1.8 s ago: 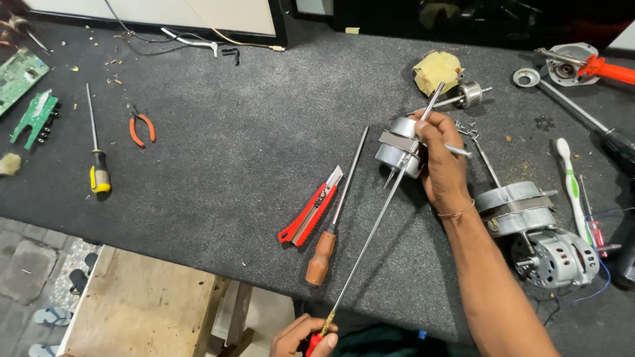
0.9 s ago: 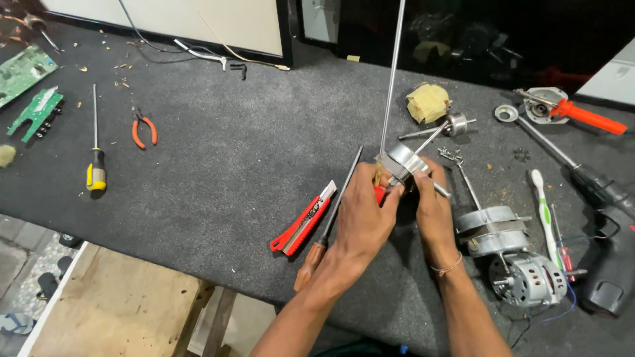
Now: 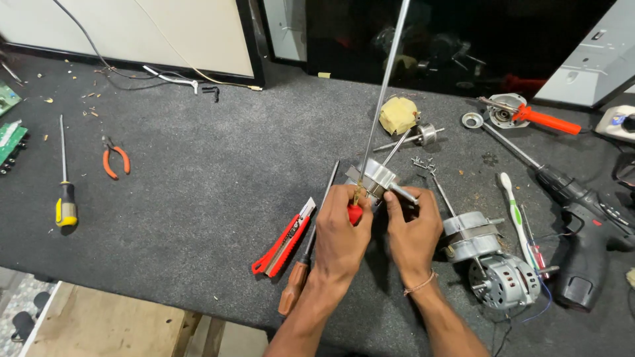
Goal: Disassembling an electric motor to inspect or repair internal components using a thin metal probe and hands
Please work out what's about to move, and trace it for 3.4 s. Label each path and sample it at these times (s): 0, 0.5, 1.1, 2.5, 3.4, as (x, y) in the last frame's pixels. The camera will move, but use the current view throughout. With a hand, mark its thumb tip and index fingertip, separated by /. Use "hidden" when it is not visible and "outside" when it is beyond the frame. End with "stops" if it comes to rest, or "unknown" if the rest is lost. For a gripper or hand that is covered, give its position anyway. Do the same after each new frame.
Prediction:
silver electric motor with side rod: (372, 180) (378, 186) (381, 197) stops
long red-handled screwdriver: (377, 114) (346, 142) (350, 175) (300, 166) (321, 183)
red utility knife: (284, 240) (284, 240) (284, 240) (279, 216) (222, 208)
small metal screw: hidden (384, 219) (392, 258) hidden hidden
left hand: (364, 203)/(358, 205) (378, 226)/(363, 227) (385, 262)/(364, 261) (287, 242)/(267, 234) (329, 257)/(315, 265)
right hand: (389, 191)/(400, 193) (393, 216)/(396, 215) (404, 282)/(406, 277) (438, 166)/(430, 166) (348, 221)/(403, 176)

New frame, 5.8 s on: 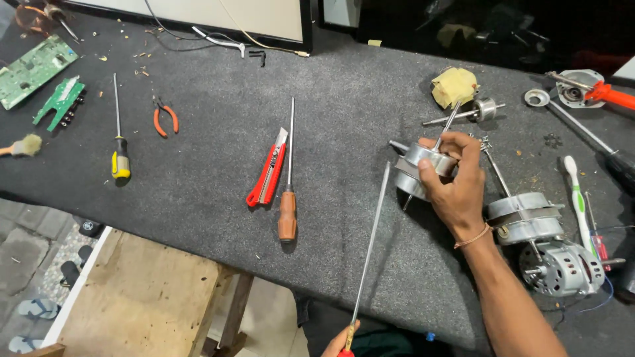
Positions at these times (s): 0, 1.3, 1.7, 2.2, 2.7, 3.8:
silver electric motor with side rod: (424, 171) (434, 168) stops
long red-handled screwdriver: (365, 270) (389, 272) stops
left hand: (356, 342)/(358, 323) (359, 337)/(360, 314) (360, 334)/(358, 312) (363, 335)/(362, 315) (362, 333)/(360, 315) (357, 337)/(342, 325)
right hand: (424, 161)/(443, 141) (462, 155)/(446, 147) (465, 156)/(450, 148) (467, 157)/(450, 149) stops

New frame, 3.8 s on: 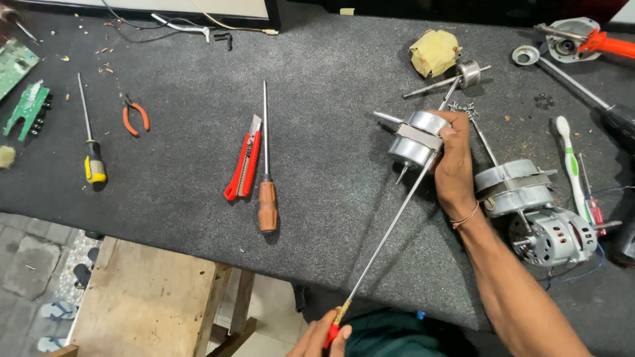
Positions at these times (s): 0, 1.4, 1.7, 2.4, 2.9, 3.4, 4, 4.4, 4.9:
long red-handled screwdriver: (377, 251) hidden (389, 262) (390, 260) (396, 261) (387, 260) (379, 253) stops

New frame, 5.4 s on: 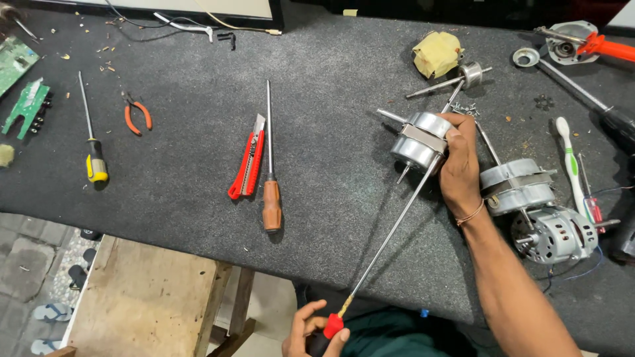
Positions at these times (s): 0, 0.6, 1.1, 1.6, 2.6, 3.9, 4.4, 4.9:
left hand: (349, 330)/(324, 304) (346, 330)/(325, 312) (355, 330)/(337, 304) (350, 326)/(334, 313) (338, 334)/(332, 315) unknown
right hand: (457, 130)/(440, 123) (458, 130)/(440, 123) (456, 129)/(440, 122) (464, 133)/(445, 123) (458, 135)/(456, 129) (451, 134)/(445, 128) stops

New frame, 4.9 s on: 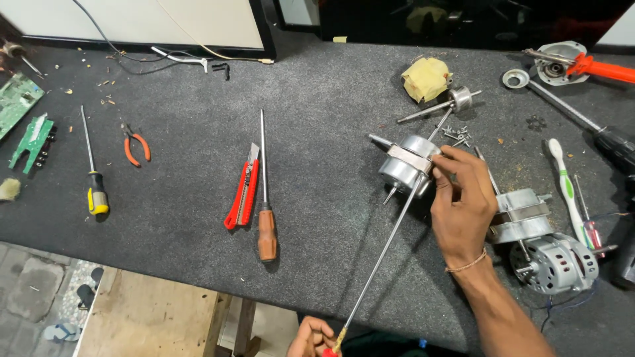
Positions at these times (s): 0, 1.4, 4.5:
left hand: (333, 347)/(329, 334) (323, 338)/(340, 327) (335, 354)/(337, 323)

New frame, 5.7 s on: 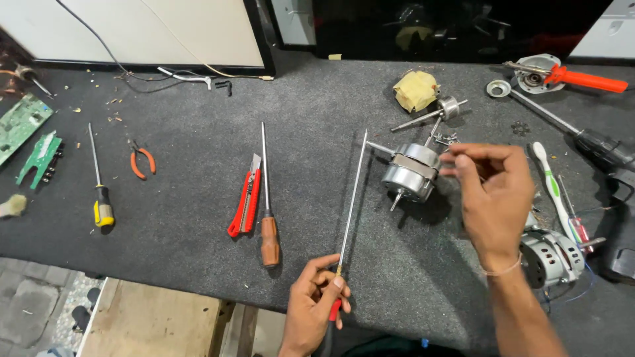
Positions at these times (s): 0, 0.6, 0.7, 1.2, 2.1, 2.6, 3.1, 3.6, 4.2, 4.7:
silver electric motor with side rod: (412, 172) (413, 170) (411, 171) (413, 174) (413, 174) (408, 170) (394, 173) (380, 209) (399, 203) (390, 213)
long red-handled screwdriver: (348, 226) (349, 226) (349, 224) (350, 227) (340, 239) (328, 242) (316, 245) (318, 208) (309, 192) (309, 192)
small metal screw: (427, 191) (426, 186) (422, 188) (466, 137) hidden hidden hidden hidden hidden hidden
left hand: (341, 277)/(342, 259) (342, 278)/(344, 259) (342, 278)/(343, 259) (341, 279)/(343, 260) (339, 300)/(339, 276) unknown
right hand: (460, 156)/(469, 153) (447, 198)/(429, 185) (436, 203)/(426, 192) (475, 143)/(464, 138) (439, 143)/(440, 135) (401, 197)/(411, 144) (395, 197)/(406, 145) (414, 195)/(376, 173) (435, 180)/(378, 176) (405, 221)/(392, 172)

